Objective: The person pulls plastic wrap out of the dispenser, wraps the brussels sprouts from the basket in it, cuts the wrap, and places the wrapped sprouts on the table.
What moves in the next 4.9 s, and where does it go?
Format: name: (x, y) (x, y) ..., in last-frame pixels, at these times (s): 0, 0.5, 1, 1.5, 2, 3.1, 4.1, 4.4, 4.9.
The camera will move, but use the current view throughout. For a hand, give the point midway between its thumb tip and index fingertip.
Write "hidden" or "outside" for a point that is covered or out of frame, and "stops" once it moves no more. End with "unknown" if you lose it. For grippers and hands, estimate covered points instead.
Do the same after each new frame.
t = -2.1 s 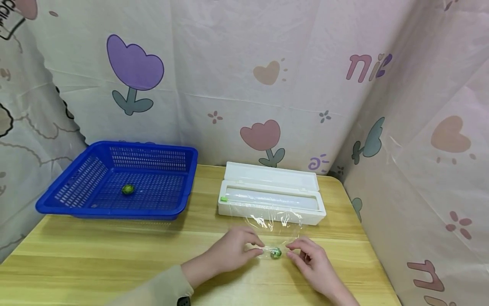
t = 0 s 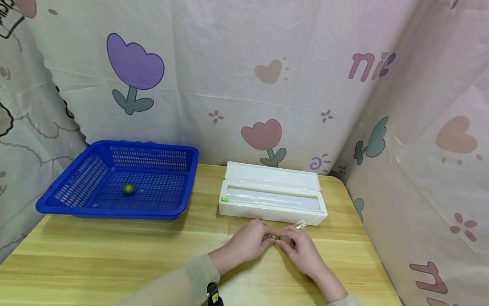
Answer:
clear plastic wrap sheet: (277, 229) (277, 230) (276, 228) (275, 227) (275, 228) (269, 232) (252, 239) stops
left hand: (271, 241) (271, 242) (271, 236) (270, 234) (270, 233) (259, 218) (224, 194) stops
right hand: (271, 242) (272, 238) (271, 236) (271, 232) (271, 232) (271, 234) (272, 224) (267, 222) (258, 220)

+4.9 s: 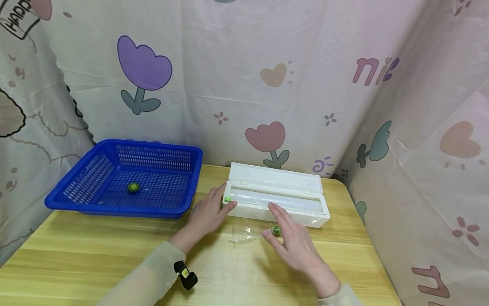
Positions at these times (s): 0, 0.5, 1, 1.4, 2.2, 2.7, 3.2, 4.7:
right hand: (262, 220) (253, 219) (243, 215) (233, 212) (216, 212) (215, 212) (219, 213) (221, 212)

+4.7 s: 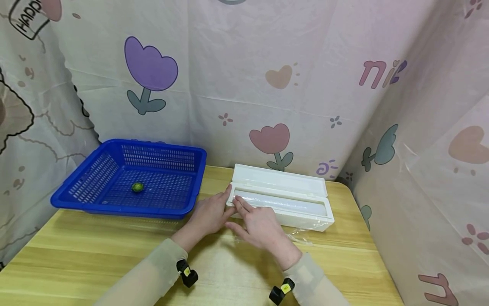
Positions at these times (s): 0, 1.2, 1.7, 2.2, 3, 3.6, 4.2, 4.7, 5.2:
green slide cutter of the wrap dispenser: (235, 201) (286, 209) (306, 213) (318, 215) (329, 217) stops
right hand: (224, 214) (277, 221) (298, 223) (312, 224) (324, 226) (323, 226) (324, 226) (324, 225) (330, 222)

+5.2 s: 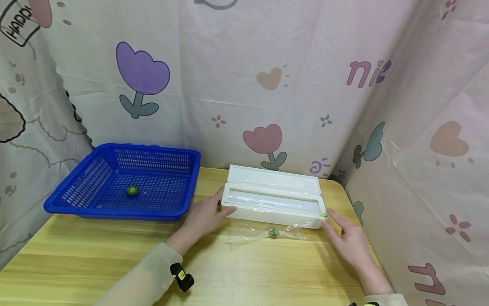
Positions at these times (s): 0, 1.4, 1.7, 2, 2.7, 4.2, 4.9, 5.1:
clear plastic wrap sheet: (270, 229) (270, 228) (270, 227) (270, 227) (270, 227) (271, 235) (269, 241) (269, 242)
left hand: (225, 197) (227, 213) (227, 211) (228, 208) (227, 210) (224, 240) (221, 254) (221, 256)
right hand: (322, 218) (312, 225) (314, 220) (312, 219) (313, 222) (313, 247) (309, 257) (307, 260)

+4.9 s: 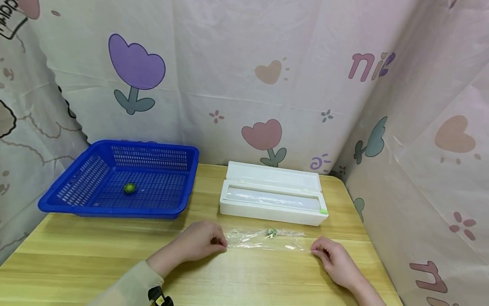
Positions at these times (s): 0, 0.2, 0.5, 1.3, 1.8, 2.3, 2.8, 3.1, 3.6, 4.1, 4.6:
left hand: (220, 252) (220, 254) (221, 253) (225, 249) (243, 236) (266, 234) (264, 236) (262, 238) (262, 234) stops
right hand: (309, 255) (307, 257) (306, 259) (314, 250) (291, 237) (267, 233) (265, 235) (263, 235) stops

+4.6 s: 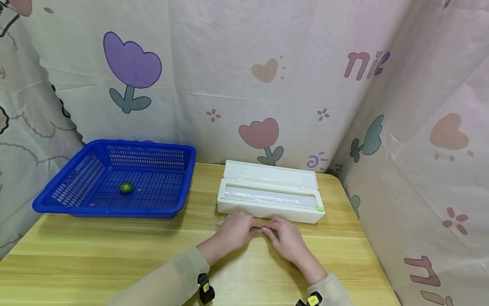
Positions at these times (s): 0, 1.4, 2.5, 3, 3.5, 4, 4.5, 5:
green brussels sprout: (261, 229) (257, 237) (257, 248) (255, 247) (252, 244) (256, 248) (256, 249) (258, 253)
clear plastic wrap sheet: (261, 231) (260, 252) (250, 242) (253, 235) (251, 232) (257, 239) stops
left hand: (258, 233) (251, 241) (250, 248) (251, 249) (252, 251) (251, 252) (250, 255) (252, 256)
right hand: (257, 233) (255, 244) (248, 254) (250, 246) (249, 243) (251, 248) stops

